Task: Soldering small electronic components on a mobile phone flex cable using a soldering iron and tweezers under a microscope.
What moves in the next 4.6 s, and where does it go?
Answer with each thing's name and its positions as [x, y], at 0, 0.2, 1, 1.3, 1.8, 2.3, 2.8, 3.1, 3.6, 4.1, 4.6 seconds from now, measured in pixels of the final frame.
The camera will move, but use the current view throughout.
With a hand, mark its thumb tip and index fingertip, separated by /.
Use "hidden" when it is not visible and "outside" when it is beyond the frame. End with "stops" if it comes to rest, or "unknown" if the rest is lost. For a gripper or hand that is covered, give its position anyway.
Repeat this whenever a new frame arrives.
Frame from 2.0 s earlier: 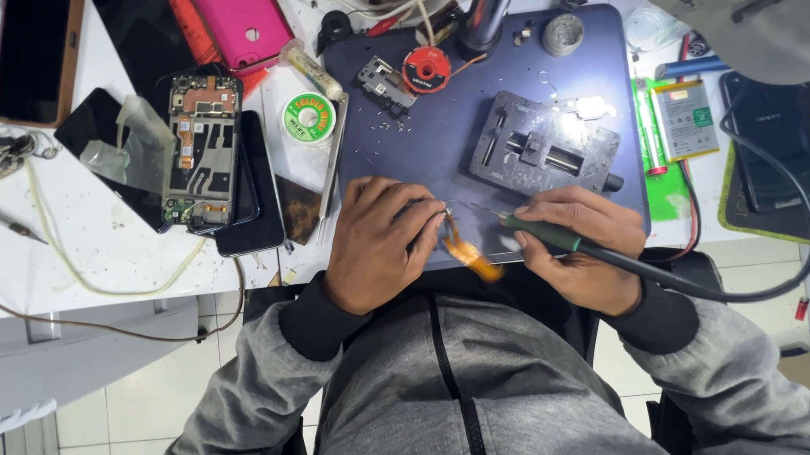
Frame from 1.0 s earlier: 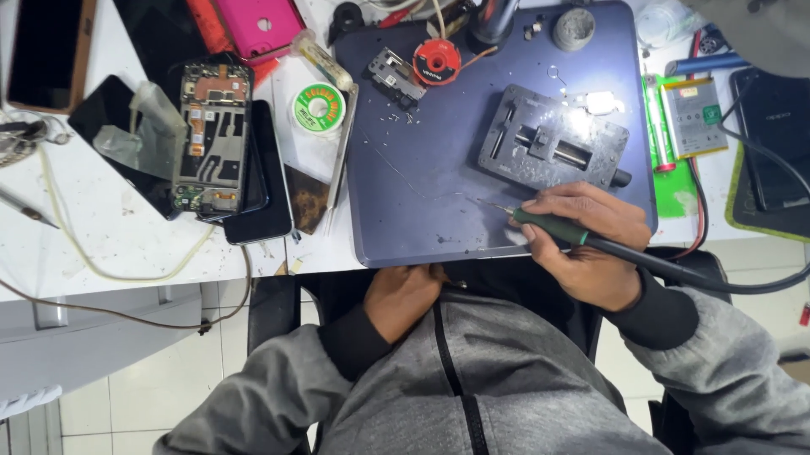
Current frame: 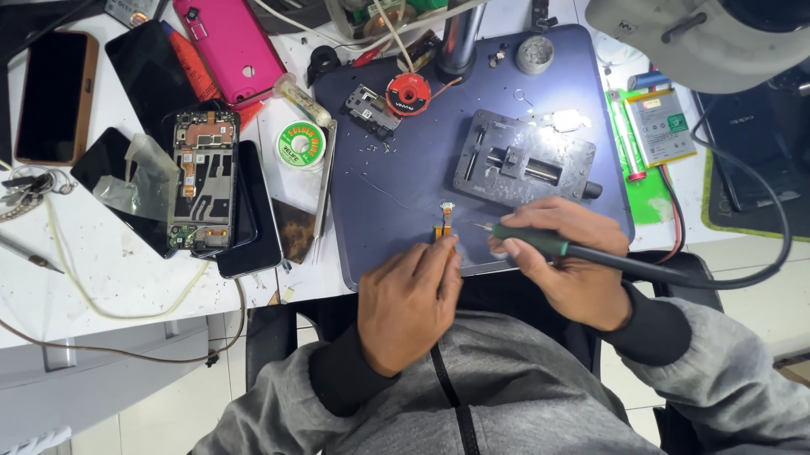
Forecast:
soldering iron with green grip: [538, 240] [530, 235] [516, 263] [503, 272] [501, 274] [542, 244] [520, 238] [513, 234] [503, 242] [516, 239] [609, 179]
orange flex cable: [444, 230] [450, 249] [464, 247] [463, 243] [463, 243] [472, 244] [472, 241] [467, 244] [466, 247] [464, 247] [541, 211]
left hand: [448, 253]/[449, 235] [444, 236]/[443, 209] [455, 242]/[448, 205] [455, 243]/[447, 205] [455, 242]/[447, 205] [464, 244]/[446, 212] [467, 241]/[445, 219] [447, 229]/[442, 226] [445, 226]/[452, 217] [447, 227]/[444, 230] [494, 222]/[502, 135]
right hand: [505, 239]/[505, 223] [500, 228]/[505, 213] [485, 251]/[482, 244] [478, 259]/[473, 251] [478, 261]/[470, 246] [515, 236]/[509, 215] [490, 254]/[487, 234] [486, 252]/[484, 228] [477, 255]/[470, 234] [488, 253]/[490, 231] [557, 211]/[589, 174]

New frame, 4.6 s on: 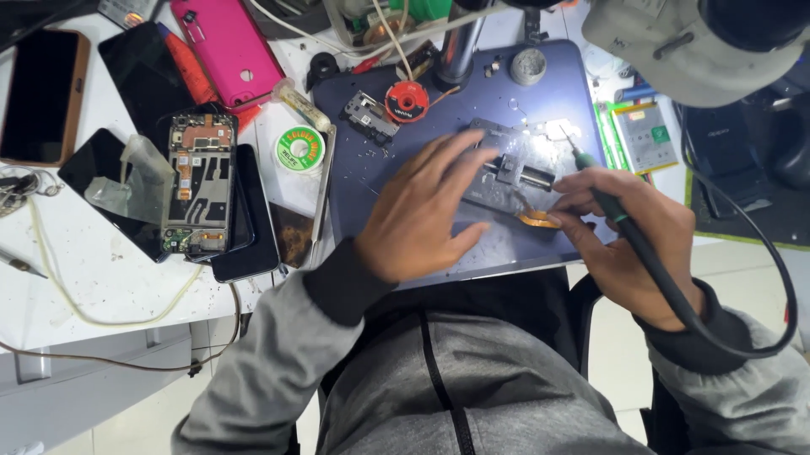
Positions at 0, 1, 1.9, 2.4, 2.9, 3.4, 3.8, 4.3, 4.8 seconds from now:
soldering iron with green grip: [601, 190] [523, 201] [553, 262] [543, 273] stops
orange flex cable: [537, 219] [491, 247] [491, 263] stops
dark gray circuit board vise: [516, 172] [470, 215] stops
left hand: [491, 229]/[500, 147] [457, 264]/[457, 259] [449, 262]/[457, 253] stops
right hand: [552, 219]/[583, 184] [507, 232]/[499, 201] [507, 262]/[514, 252] [499, 271]/[506, 257] stops

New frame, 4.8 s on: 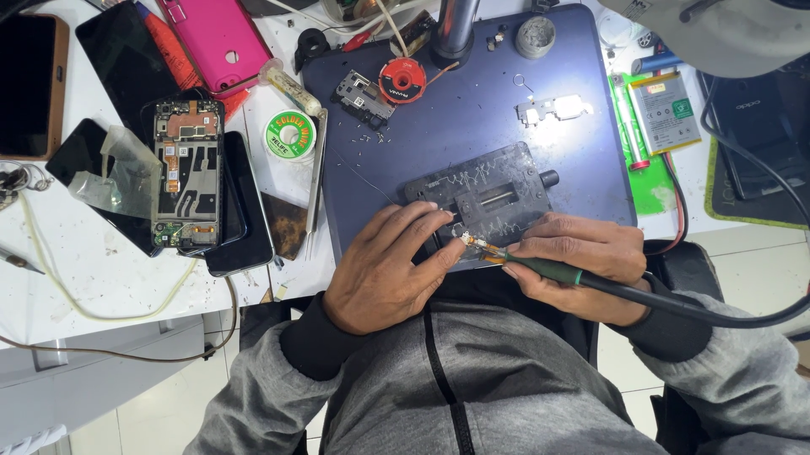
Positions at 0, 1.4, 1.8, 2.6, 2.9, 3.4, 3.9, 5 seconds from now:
soldering iron with green grip: [551, 269] [552, 238] [553, 237] [553, 239] [553, 239] [554, 240] [552, 241] [562, 234]
right hand: [505, 263]/[512, 250] [512, 232]/[508, 228] [511, 232]/[507, 228] [510, 233]/[506, 229] [512, 233]/[508, 229] [514, 232]/[511, 230] [510, 233]/[507, 231] [517, 229]/[518, 229]

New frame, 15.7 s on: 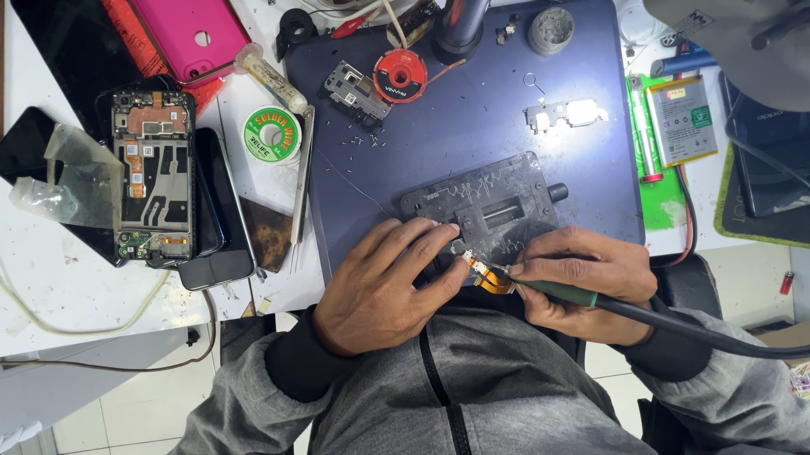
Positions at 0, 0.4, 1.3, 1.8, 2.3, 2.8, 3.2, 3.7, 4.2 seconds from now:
soldering iron with green grip: [561, 292] [561, 293] [585, 263] [559, 306] [600, 274] [617, 242] [603, 228] [601, 232] [602, 234]
orange flex cable: [487, 277] [488, 277] [493, 279] [493, 276] [538, 261] stops
left hand: [444, 269]/[461, 264] [445, 269]/[461, 264] [449, 266]/[459, 259] [462, 260]/[463, 261] [508, 272]/[502, 255] [496, 261]/[497, 257] stops
right hand: [516, 285]/[510, 270] [516, 285]/[510, 270] [551, 264]/[535, 240] [495, 308]/[523, 267] [537, 282]/[567, 237] [564, 237]/[565, 235] [551, 233]/[556, 238] stops

